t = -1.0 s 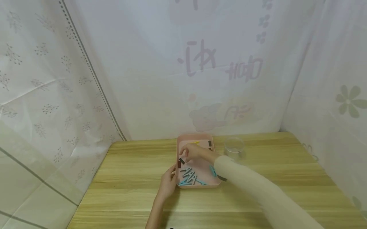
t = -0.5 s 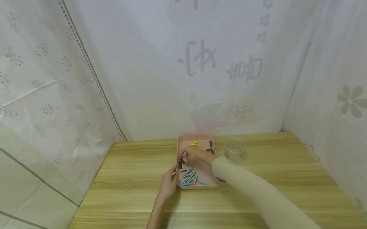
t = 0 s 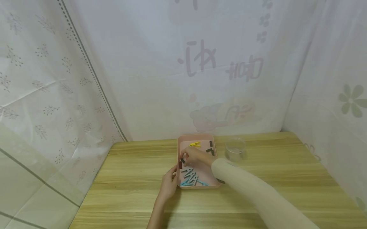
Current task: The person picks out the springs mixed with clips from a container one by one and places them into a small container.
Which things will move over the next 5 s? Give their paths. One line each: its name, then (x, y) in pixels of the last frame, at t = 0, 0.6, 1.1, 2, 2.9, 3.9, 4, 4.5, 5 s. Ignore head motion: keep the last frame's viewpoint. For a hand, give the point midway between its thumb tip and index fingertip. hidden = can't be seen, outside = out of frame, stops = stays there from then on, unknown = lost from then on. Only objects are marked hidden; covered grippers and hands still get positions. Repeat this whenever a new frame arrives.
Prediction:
dark green spring: (183, 160) (183, 157) (183, 155) (184, 156) (185, 158) (187, 153) (188, 152) (191, 148) (195, 147)
right hand: (189, 163) (189, 160) (189, 158) (190, 159) (192, 160) (193, 156) (194, 154) (197, 150) (201, 149)

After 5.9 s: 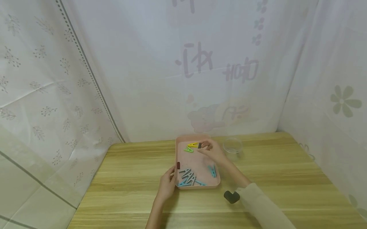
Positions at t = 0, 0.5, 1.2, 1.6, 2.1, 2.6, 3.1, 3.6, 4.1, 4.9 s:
dark green spring: (200, 146) (204, 144) (211, 142) (216, 141) (222, 140) (227, 140) (229, 141) (232, 140) (234, 142) (236, 143)
right hand: (205, 147) (210, 145) (217, 143) (222, 142) (229, 141) (233, 140) (235, 141) (239, 140) (241, 143) (242, 144)

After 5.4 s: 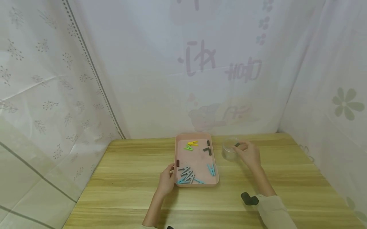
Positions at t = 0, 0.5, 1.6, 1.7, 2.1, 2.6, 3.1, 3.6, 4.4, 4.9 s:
dark green spring: (237, 144) (237, 145) (228, 148) stops
right hand: (243, 145) (243, 145) (240, 141) (237, 141) (229, 142) (222, 143) (214, 144) (207, 149) (197, 153) (191, 158)

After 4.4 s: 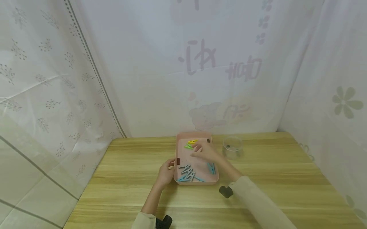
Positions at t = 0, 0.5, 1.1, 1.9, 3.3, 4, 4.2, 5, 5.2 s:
dark red spring: (178, 162) (178, 162) (178, 162) (178, 162) (179, 161) (178, 158) (179, 157) (184, 153) (185, 153)
right hand: (198, 152) (192, 156) (188, 160) (187, 162) (186, 163) (185, 160) (186, 159) (190, 155) (191, 154)

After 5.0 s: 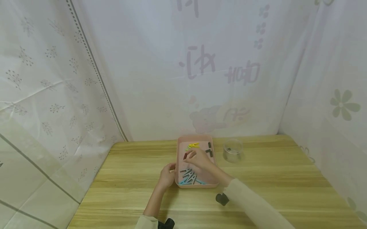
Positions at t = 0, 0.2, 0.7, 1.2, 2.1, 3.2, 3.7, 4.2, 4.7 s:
dark red spring: (185, 156) (186, 155) (189, 154) (192, 153) (198, 152) (207, 149) (213, 147) (217, 146) (221, 145)
right hand: (191, 158) (192, 157) (196, 155) (198, 154) (204, 153) (213, 151) (220, 149) (224, 148) (229, 147)

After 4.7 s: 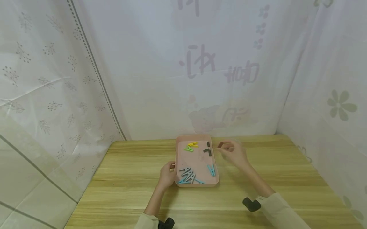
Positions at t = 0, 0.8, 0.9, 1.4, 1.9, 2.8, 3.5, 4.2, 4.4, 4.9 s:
dark red spring: (220, 144) (229, 144) (229, 144) (233, 145) (236, 145) (236, 146) hidden hidden hidden hidden
right hand: (228, 146) (235, 145) (236, 145) (241, 145) (243, 146) (243, 147) (244, 146) (241, 143) (238, 143) (226, 150)

